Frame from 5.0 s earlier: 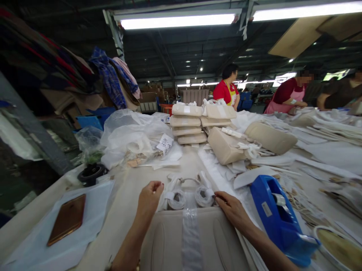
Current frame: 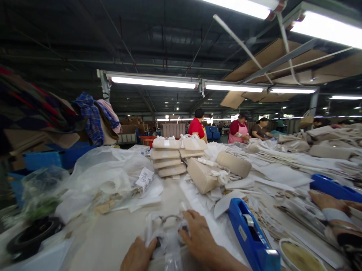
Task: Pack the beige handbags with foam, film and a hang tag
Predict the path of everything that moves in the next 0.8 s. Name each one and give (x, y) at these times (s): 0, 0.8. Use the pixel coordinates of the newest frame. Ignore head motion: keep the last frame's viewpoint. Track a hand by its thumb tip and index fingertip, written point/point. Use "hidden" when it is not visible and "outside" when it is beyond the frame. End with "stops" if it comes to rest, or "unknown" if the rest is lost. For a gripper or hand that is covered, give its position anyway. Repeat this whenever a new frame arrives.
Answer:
beige handbag with film strip: (170, 257) outside
left hand: (157, 245)/(154, 244) outside
right hand: (183, 230)/(181, 213) (202, 258)/(202, 269)

